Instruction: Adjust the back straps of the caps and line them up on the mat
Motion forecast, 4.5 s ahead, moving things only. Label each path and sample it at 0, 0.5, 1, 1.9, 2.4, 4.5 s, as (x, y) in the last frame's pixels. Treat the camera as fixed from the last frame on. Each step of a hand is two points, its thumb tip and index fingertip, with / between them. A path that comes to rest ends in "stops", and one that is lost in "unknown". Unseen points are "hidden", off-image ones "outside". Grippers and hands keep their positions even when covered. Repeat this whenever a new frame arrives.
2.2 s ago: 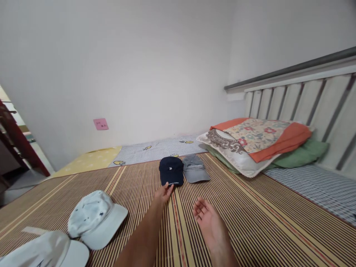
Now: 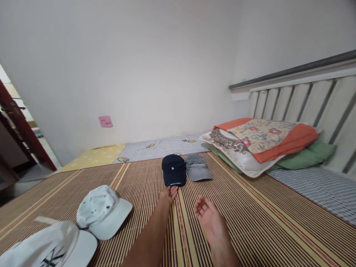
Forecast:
white cap with small polo logo: (103, 211) (103, 211) (103, 211) (171, 204) (177, 225) (170, 241)
left hand: (169, 182)/(171, 183) (150, 223)/(149, 217) (120, 233)/(117, 223) (171, 246)/(175, 221) (155, 229)/(161, 218) (128, 240)/(131, 231)
right hand: (204, 197)/(201, 197) (204, 198)/(201, 197) (199, 200)/(196, 200) (196, 195)/(185, 196) (193, 215)/(186, 202) (197, 207)/(192, 202)

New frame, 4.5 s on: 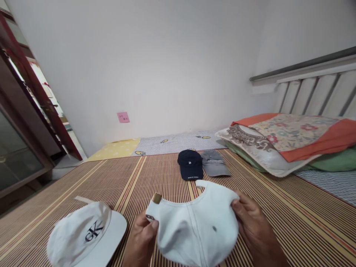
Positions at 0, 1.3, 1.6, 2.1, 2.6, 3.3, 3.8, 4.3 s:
white cap with small polo logo: (196, 226) (195, 234) (195, 234) (192, 236) (193, 236) (195, 238) stops
left hand: (160, 219)/(161, 213) (183, 226)/(180, 228) (180, 221)/(180, 226) (174, 223)/(176, 226) (174, 224)/(177, 226) (178, 224)/(181, 233) (181, 226)/(185, 233) (183, 229)/(185, 232)
right hand: (227, 197)/(218, 193) (197, 210)/(194, 205) (198, 207)/(197, 210) (190, 216)/(189, 222) (190, 224)/(189, 231) (191, 230)/(193, 236) stops

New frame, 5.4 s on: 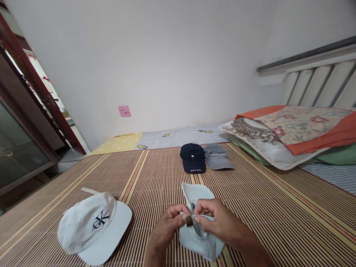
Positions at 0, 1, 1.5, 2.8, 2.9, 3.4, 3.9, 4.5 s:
left hand: (187, 214)/(188, 223) (187, 213)/(186, 223) (190, 214)/(188, 224) (189, 214)/(187, 223) (188, 213)/(186, 221) (193, 218)/(190, 224) stops
right hand: (196, 220)/(198, 224) (195, 219)/(200, 227) (193, 221)/(197, 227) (206, 211)/(202, 214) (206, 218)/(202, 217) (205, 219)/(206, 223) stops

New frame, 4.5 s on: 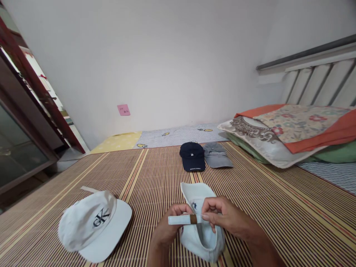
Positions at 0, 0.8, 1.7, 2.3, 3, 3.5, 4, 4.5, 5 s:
white cap with small polo logo: (201, 226) (201, 226) (201, 229) (202, 226) (199, 223) (199, 225) (200, 222) (197, 218) (197, 230)
left hand: (193, 214)/(189, 223) (179, 198)/(191, 212) (191, 214)/(186, 216) (188, 211)/(183, 214) (189, 213)/(187, 215) (192, 212)/(189, 218) (192, 210)/(190, 211) (183, 201)/(181, 209) (181, 217)/(172, 223)
right hand: (202, 217)/(205, 221) (201, 215)/(205, 220) (194, 219)/(200, 224) (193, 214)/(197, 219) (192, 211)/(199, 220) (194, 217)/(198, 219) (194, 204)/(203, 217) (201, 220)/(202, 219) (209, 216)/(214, 221)

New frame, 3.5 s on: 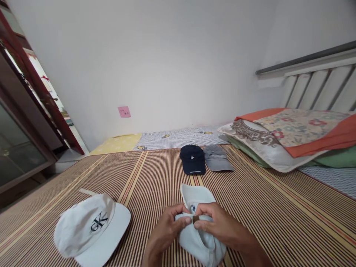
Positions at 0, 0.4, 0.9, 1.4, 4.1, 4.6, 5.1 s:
white cap with small polo logo: (200, 231) (201, 228) (198, 224) (198, 236) hidden (202, 214) (198, 213)
left hand: (193, 217)/(190, 223) (193, 215)/(190, 216) (184, 206)/(182, 214) (182, 222)/(173, 228) unknown
right hand: (195, 222)/(199, 224) (195, 209)/(204, 222) (202, 226)/(203, 225) (211, 222)/(216, 228) unknown

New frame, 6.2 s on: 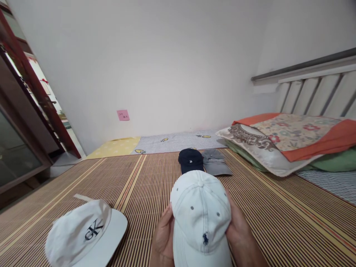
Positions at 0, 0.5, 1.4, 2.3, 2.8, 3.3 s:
white cap with small polo logo: (201, 217) (226, 210) (226, 204) (168, 155) (169, 163) (169, 163)
left hand: (174, 207)/(178, 200) (199, 219)/(203, 211) (207, 239)/(213, 221) (163, 170)/(162, 167) (163, 173)/(164, 174) unknown

